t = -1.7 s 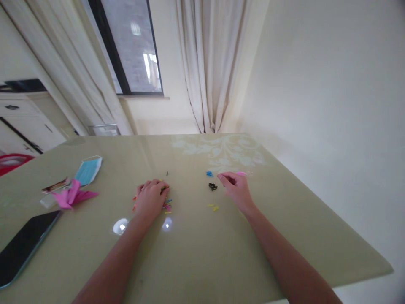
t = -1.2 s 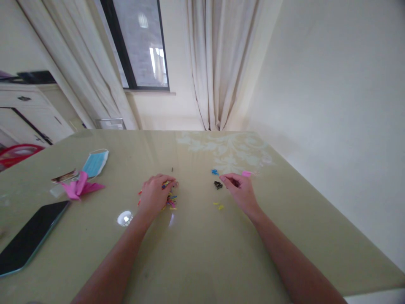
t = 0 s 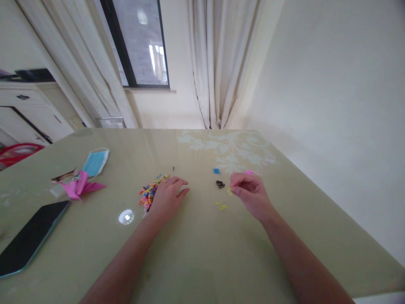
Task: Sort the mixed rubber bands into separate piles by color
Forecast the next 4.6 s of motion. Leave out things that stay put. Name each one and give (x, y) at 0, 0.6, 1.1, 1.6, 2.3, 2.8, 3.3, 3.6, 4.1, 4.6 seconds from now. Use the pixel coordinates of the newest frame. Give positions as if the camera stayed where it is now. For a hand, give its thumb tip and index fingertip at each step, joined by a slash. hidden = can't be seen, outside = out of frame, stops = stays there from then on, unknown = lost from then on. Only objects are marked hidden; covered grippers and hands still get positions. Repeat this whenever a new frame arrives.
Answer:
yellow rubber band: (229, 191) (241, 201) (223, 206) hidden hidden hidden hidden hidden hidden hidden
orange rubber band: hidden hidden (184, 179) (212, 199) (227, 200) (234, 178) (231, 177) hidden hidden hidden
left hand: (187, 189)/(189, 187) (178, 185)/(179, 187) (180, 181)/(183, 181) (208, 201)/(208, 201) (194, 192)/(194, 184) (180, 187)/(180, 188) (176, 185)/(179, 187) (176, 185)/(179, 185) (180, 179)/(182, 180) (206, 198)/(205, 196)
right hand: (229, 188)/(229, 190) (241, 198)/(240, 196) (223, 203)/(221, 204) (215, 209)/(213, 200) (228, 203)/(225, 200) (236, 180)/(232, 179) (237, 178)/(232, 179) (237, 175)/(233, 178) (224, 179)/(220, 180) (207, 198)/(205, 197)

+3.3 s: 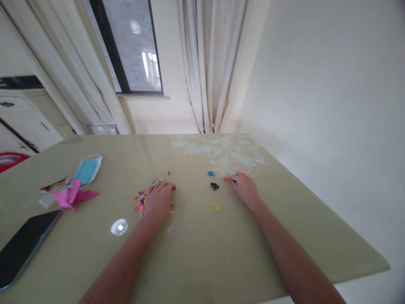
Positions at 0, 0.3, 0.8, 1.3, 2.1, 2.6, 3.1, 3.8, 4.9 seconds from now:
blue rubber band: hidden hidden hidden (201, 197) (225, 179) (212, 172) hidden hidden hidden
black rubber band: hidden hidden (176, 187) (175, 188) (179, 190) (180, 184) (194, 191) (219, 183) (216, 185)
left hand: (172, 190)/(174, 191) (172, 189)/(174, 189) (176, 183)/(178, 184) (201, 200)/(200, 198) (177, 191)/(178, 193) (180, 185)/(182, 187) (194, 192)/(194, 188) (174, 191)/(176, 192) (180, 183)/(180, 186)
right hand: (231, 179)/(226, 181) (231, 177)/(227, 180) (218, 181)/(215, 182) (201, 199)/(200, 199) (225, 182)/(225, 180) (214, 171)/(213, 171) (195, 194)/(195, 193) (222, 187)/(224, 183) (216, 180)/(216, 182)

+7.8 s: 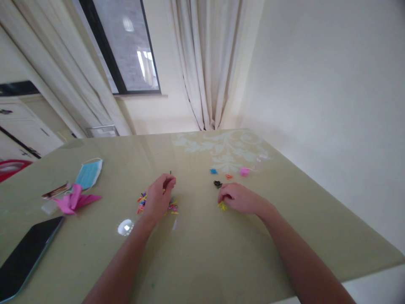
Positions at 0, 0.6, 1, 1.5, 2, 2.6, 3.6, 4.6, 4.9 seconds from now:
yellow rubber band: hidden (201, 196) (229, 185) (234, 186) (221, 203) (221, 206) hidden hidden hidden
blue rubber band: hidden hidden hidden hidden hidden (188, 191) (221, 187) (215, 170) hidden
left hand: (175, 180)/(175, 182) (202, 198)/(200, 196) (176, 192)/(176, 190) (172, 195)/(172, 198) (170, 190)/(170, 193) (188, 187)/(187, 186) (186, 190)/(189, 191) (176, 195)/(179, 198) (181, 185)/(183, 184)
right hand: (226, 198)/(219, 204) (201, 196)/(201, 198) (230, 181)/(228, 183) (235, 180)/(232, 186) (220, 196)/(221, 200) (221, 202)/(224, 203) (223, 189)/(220, 193) (217, 169)/(217, 171) (220, 169)/(219, 170)

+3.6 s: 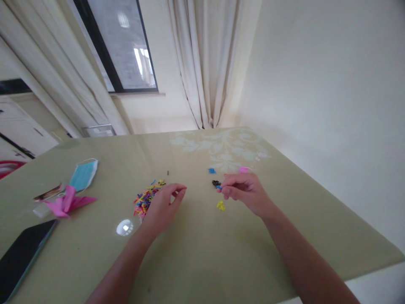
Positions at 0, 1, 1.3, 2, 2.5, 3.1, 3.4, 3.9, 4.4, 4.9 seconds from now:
blue rubber band: (219, 187) (213, 170) hidden hidden hidden hidden hidden hidden hidden hidden
yellow rubber band: hidden hidden (176, 186) (198, 194) (225, 206) (219, 203) hidden hidden hidden hidden
left hand: (184, 191)/(186, 191) (174, 196)/(177, 198) (179, 185)/(180, 184) (195, 193)/(195, 190) (224, 204)/(217, 201) (213, 202)/(215, 200) (179, 208)/(180, 209) (168, 211)/(171, 212) (177, 193)/(177, 198) (191, 185)/(190, 187)
right hand: (221, 189)/(218, 193) (215, 169)/(215, 170) (218, 168)/(217, 169) (222, 171)/(220, 174) (225, 169)/(223, 172) stops

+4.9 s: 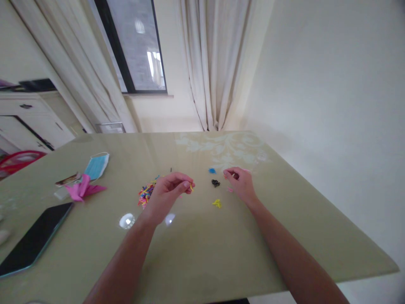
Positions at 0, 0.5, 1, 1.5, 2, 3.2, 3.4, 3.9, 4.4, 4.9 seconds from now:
yellow rubber band: (192, 187) (225, 197) (217, 203) hidden hidden hidden hidden hidden hidden hidden
pink rubber band: hidden hidden (179, 196) (178, 195) (192, 197) (231, 188) (229, 189) (230, 189) hidden hidden
black rubber band: hidden hidden hidden hidden hidden (182, 190) (183, 189) (186, 198) (216, 182) hidden
orange rubber band: hidden hidden hidden hidden hidden hidden (175, 200) (175, 200) (175, 200) (182, 196)
left hand: (191, 181)/(190, 183) (220, 196)/(219, 196) (213, 204)/(218, 204) (170, 187)/(172, 187) (175, 198)/(176, 200) (181, 190)/(183, 190) (181, 188)/(181, 187) (181, 197)/(179, 196) (213, 185)/(216, 186) (179, 196)/(182, 196)
right hand: (225, 171)/(224, 175) (225, 171)/(224, 174) (218, 174)/(217, 177) (180, 196)/(182, 195) (196, 198)/(198, 198) (231, 186)/(229, 189) (230, 186)/(228, 190) (229, 181)/(228, 184) (227, 179)/(226, 182) (225, 180)/(223, 182)

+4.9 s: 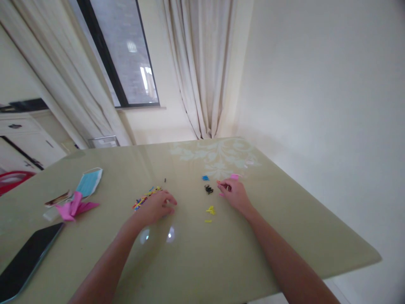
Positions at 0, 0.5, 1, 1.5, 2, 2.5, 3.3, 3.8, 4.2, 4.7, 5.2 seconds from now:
orange rubber band: (176, 205) (183, 201) (196, 211) (212, 197) (219, 180) (221, 183) hidden hidden hidden hidden hidden
orange rubber band: hidden hidden hidden hidden hidden (178, 196) (194, 206) (214, 195) (218, 179) (221, 183) hidden
left hand: (174, 207)/(177, 205) (181, 201)/(183, 204) (196, 213)/(197, 214) (173, 203)/(173, 205) (165, 204)/(167, 208) (177, 197)/(178, 197) (193, 208)/(194, 206) (163, 203)/(165, 203) (164, 200)/(166, 203) (170, 193)/(172, 192) (194, 206)/(193, 207)
right hand: (219, 186)/(217, 188) (205, 195)/(205, 197) (196, 210)/(195, 212) (214, 197)/(214, 197) (224, 181)/(223, 182) (225, 181)/(222, 183) (194, 206)/(194, 207) (215, 194)/(216, 194) (222, 179)/(222, 180) (224, 179)/(222, 182) (191, 217)/(194, 209)

